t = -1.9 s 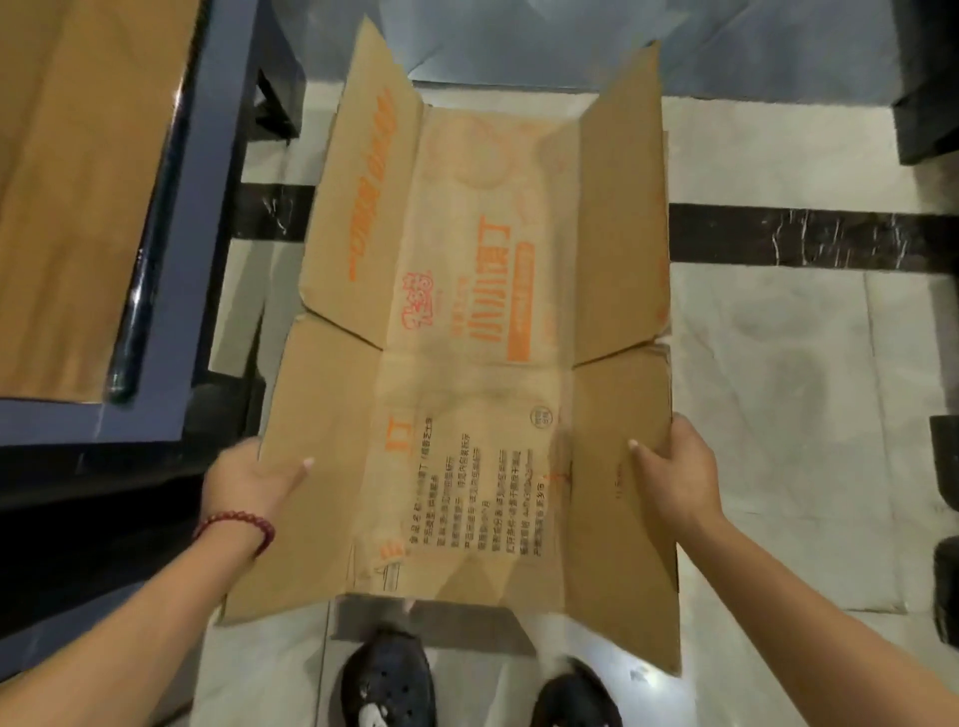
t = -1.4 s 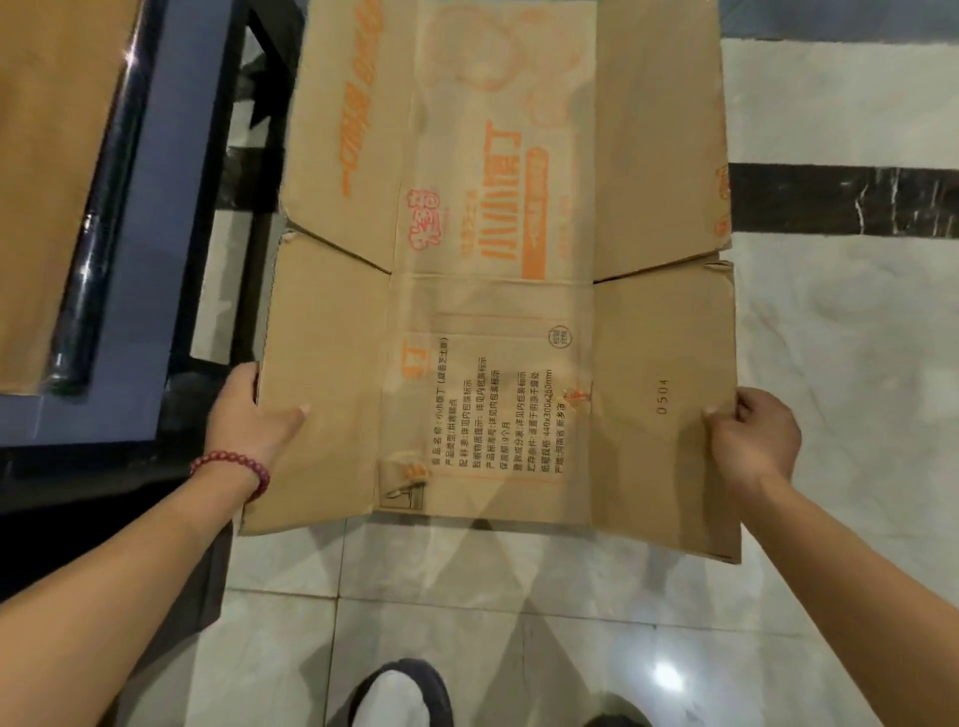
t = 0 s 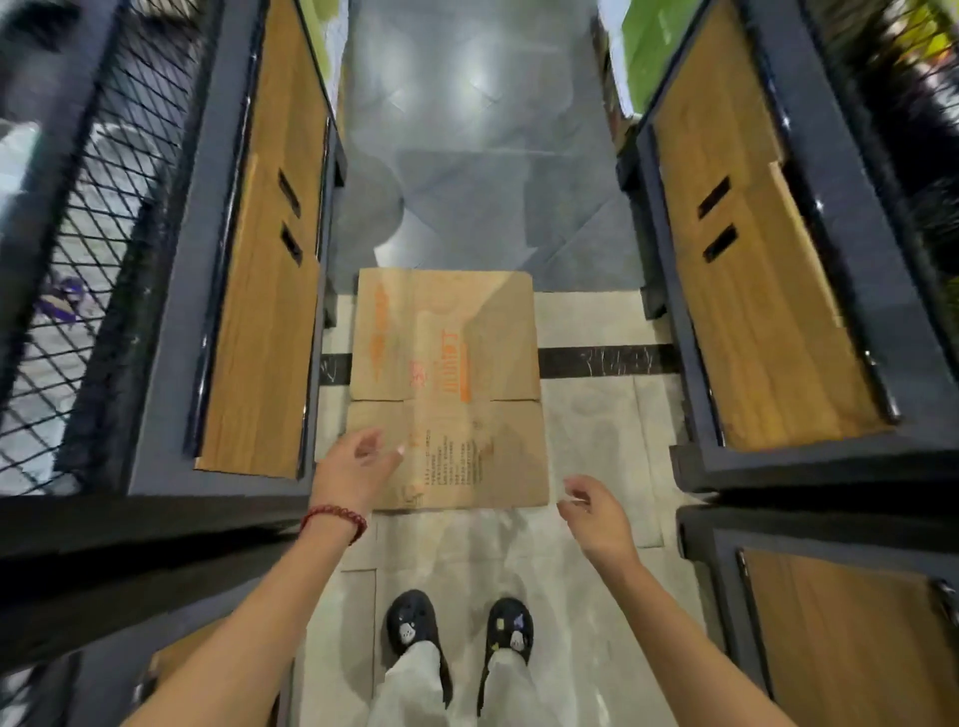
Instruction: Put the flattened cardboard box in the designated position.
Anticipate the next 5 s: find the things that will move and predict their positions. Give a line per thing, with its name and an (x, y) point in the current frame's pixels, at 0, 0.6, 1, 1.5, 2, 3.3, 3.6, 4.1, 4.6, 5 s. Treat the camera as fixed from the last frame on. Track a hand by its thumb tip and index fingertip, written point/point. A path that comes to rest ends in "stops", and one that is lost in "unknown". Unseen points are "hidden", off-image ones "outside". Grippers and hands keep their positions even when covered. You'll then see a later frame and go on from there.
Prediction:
left hand: (405, 444)/(383, 427) (314, 586)/(288, 552) outside unknown
right hand: (563, 496)/(559, 483) (588, 541)/(579, 512) (457, 626)/(427, 603) outside unknown

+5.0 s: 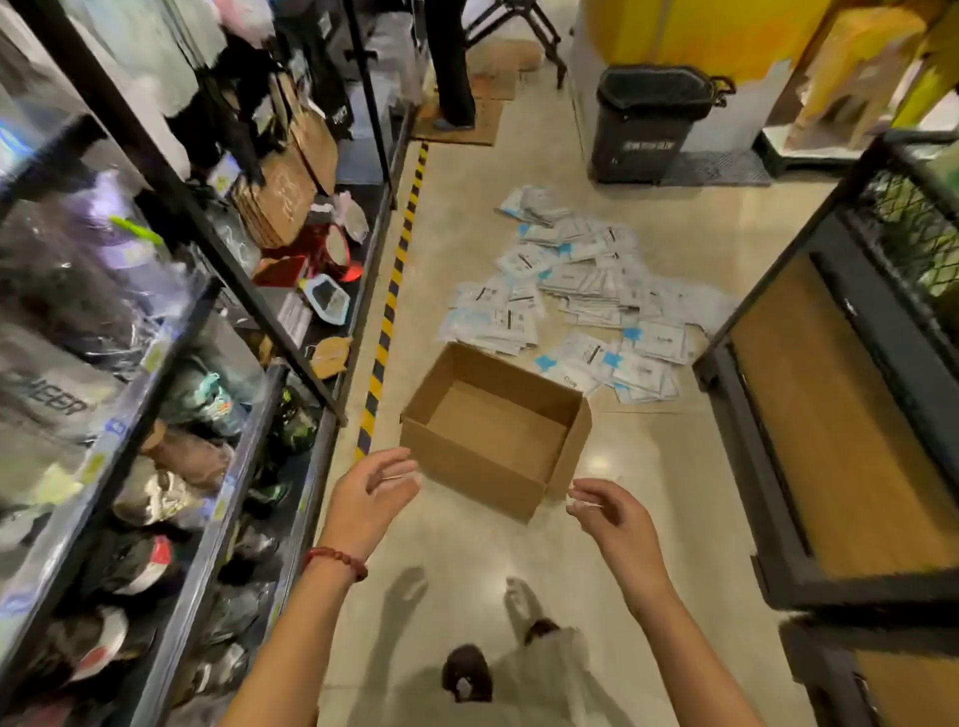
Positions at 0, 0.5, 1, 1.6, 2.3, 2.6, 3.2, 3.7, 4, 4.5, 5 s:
yellow printed cake cardboard box: (496, 429) (496, 429) (496, 429) (491, 415) (475, 437) (467, 447) (466, 477) (467, 479) (468, 478) (466, 488) (465, 488)
left hand: (419, 480)/(412, 452) (430, 406)/(436, 398) (437, 424)/(429, 412) (466, 444)/(463, 448) (453, 482)/(450, 481) (456, 485)/(452, 481) (482, 541)/(470, 512) (464, 543)/(467, 531) (468, 531)/(466, 521) (461, 543)/(470, 533) (453, 544)/(465, 533)
right hand: (574, 505)/(568, 486) (538, 431)/(535, 423) (549, 459)/(562, 464) (554, 472)/(554, 472) (545, 494)/(547, 485) (547, 487)/(548, 479) (529, 516)/(537, 528) (523, 534)/(537, 528) (537, 471)/(557, 451) (532, 436)/(545, 434) (531, 435)/(547, 435)

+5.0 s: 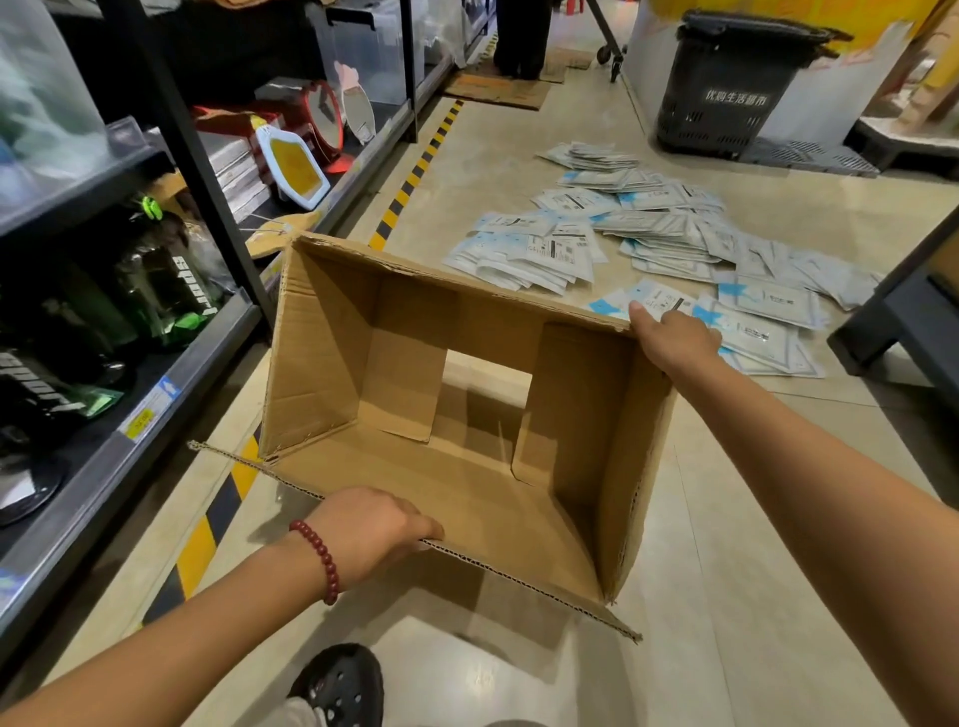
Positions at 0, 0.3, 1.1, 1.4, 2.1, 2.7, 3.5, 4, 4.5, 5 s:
yellow printed cake cardboard box: (468, 423) (461, 422) (457, 413) (446, 447) (433, 449) (420, 495) (569, 436) (522, 415) (471, 397) (496, 403)
left hand: (425, 527)/(456, 509) (419, 523)/(453, 506) (423, 519)/(442, 499) (472, 530)/(447, 528) (548, 544)/(546, 446) (480, 610)/(502, 493) (480, 432)/(531, 393) (553, 505)/(546, 430) (420, 438)/(478, 402) (491, 447)/(488, 352)
right hand: (633, 298)/(657, 324) (610, 312)/(651, 302) (638, 339)/(621, 312) (614, 401)/(602, 348) (643, 557)/(605, 457) (582, 429)/(602, 410) (701, 470)/(739, 486) (605, 481)/(605, 487) (518, 488)/(508, 500) (638, 468)/(686, 445)

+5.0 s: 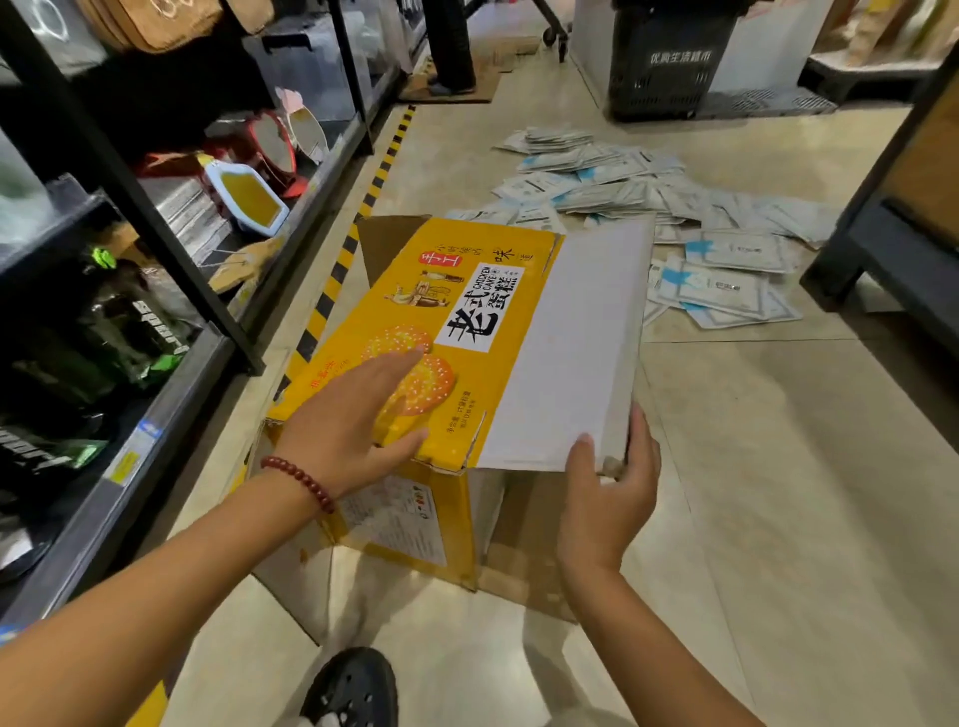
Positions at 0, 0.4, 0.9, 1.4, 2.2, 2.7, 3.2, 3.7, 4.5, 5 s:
yellow printed cake cardboard box: (450, 390) (429, 405) (426, 411) (428, 395) (422, 429) (438, 468) (426, 518) (373, 529) (440, 557) (452, 607)
left hand: (439, 431)/(425, 341) (417, 325)/(422, 282) (482, 446)/(483, 419) (479, 424)/(479, 348) (468, 496)/(446, 393) (499, 377)/(498, 340) (406, 508)/(413, 464) (292, 554)/(302, 501) (305, 661)/(372, 587) (374, 673)/(380, 611)
right hand: (585, 429)/(630, 400) (406, 484)/(407, 464) (490, 515)/(513, 542) (508, 343)/(521, 340) (577, 290)/(615, 280) (568, 309)/(586, 292) (472, 394)/(471, 386) (339, 646)/(349, 574) (481, 677)/(471, 644) (502, 701)/(506, 639)

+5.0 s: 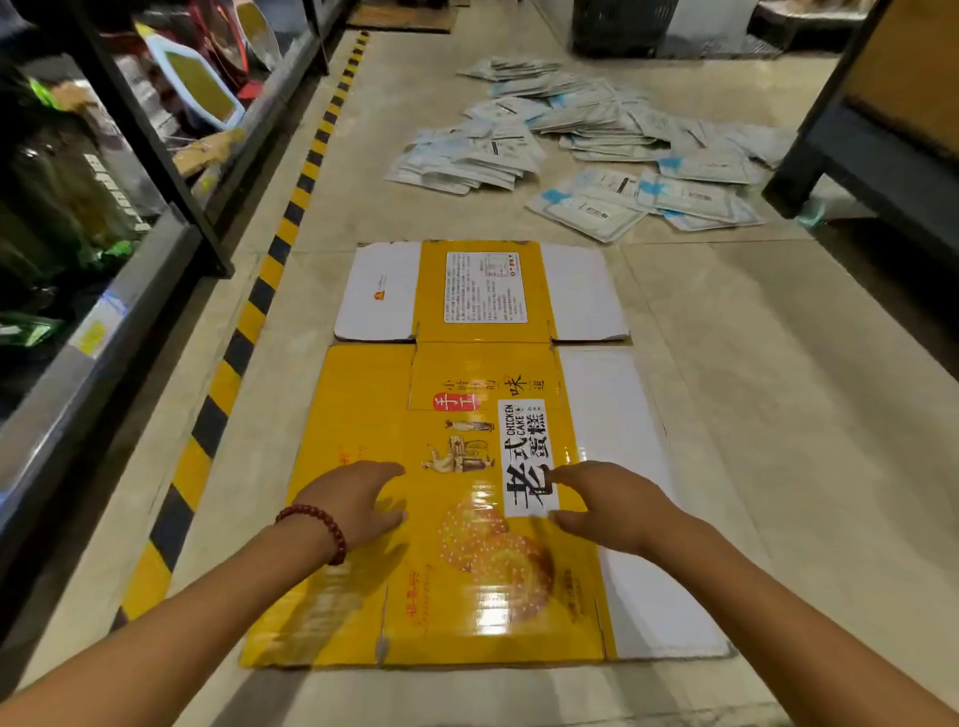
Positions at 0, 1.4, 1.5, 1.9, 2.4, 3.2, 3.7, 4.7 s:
yellow printed cake cardboard box: (482, 442) (491, 446) (492, 443) (524, 378) hidden hidden hidden hidden
left hand: (408, 509)/(403, 462) (349, 473)/(335, 448) (359, 468)/(341, 443) (308, 362)/(273, 346) unknown
right hand: (545, 509)/(539, 466) (646, 492)/(673, 486) (649, 481)/(669, 478) (801, 389)/(827, 387) unknown

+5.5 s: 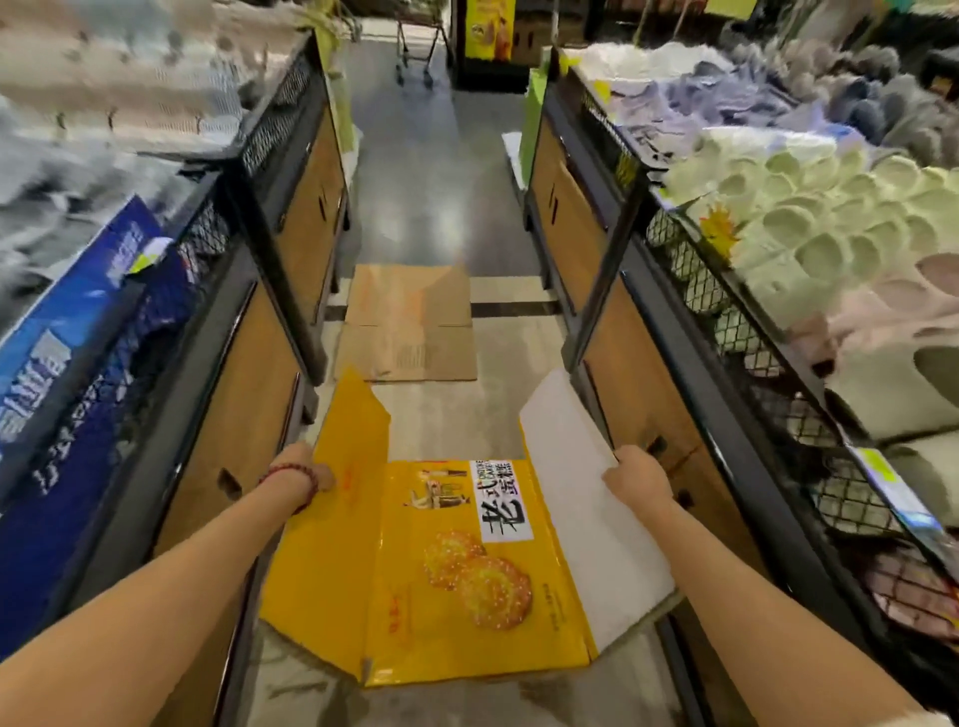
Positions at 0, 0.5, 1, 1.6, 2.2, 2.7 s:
yellow printed cake cardboard box: (465, 540) (420, 325) (416, 202) (410, 290) (411, 299) (412, 310)
left hand: (325, 482)/(314, 476) (329, 293)/(324, 290) (346, 183)/(335, 186) (364, 295)/(356, 296) (370, 303)/(367, 302) (370, 320)/(366, 319)
right hand: (610, 470)/(615, 471) (521, 287)/(523, 292) (485, 178)/(487, 184) (464, 291)/(465, 293) (458, 305)/(458, 307) (459, 316)/(459, 317)

